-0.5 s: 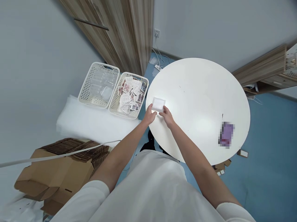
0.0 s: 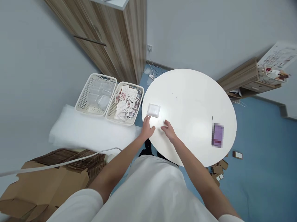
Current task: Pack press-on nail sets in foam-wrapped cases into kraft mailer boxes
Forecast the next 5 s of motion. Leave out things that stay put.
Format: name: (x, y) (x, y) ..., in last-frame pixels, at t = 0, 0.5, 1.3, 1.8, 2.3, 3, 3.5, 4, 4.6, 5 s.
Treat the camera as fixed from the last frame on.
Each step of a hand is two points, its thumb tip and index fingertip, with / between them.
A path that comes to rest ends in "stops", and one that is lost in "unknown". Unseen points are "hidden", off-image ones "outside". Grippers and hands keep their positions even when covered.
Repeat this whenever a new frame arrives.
unfolded kraft mailer box: (43, 191) (43, 191) (43, 191) (43, 191) (54, 192) (46, 195) (48, 194) (33, 209) (23, 215) (57, 179)
left hand: (154, 127)/(151, 116) (153, 143)/(154, 139) (115, 197)/(110, 192) (79, 202)/(79, 197) (79, 201)/(81, 196) (71, 204)/(75, 194) (63, 209)/(72, 201) outside/(62, 218) outside (65, 201)/(60, 192)
right hand: (162, 127)/(166, 120) (170, 146)/(169, 142) (134, 171)/(127, 165) (86, 180)/(76, 175) (83, 170)/(85, 167) (73, 171)/(75, 171) (90, 196)/(88, 188) (57, 195)/(64, 174) (30, 207)/(36, 189) (92, 181)/(96, 166)

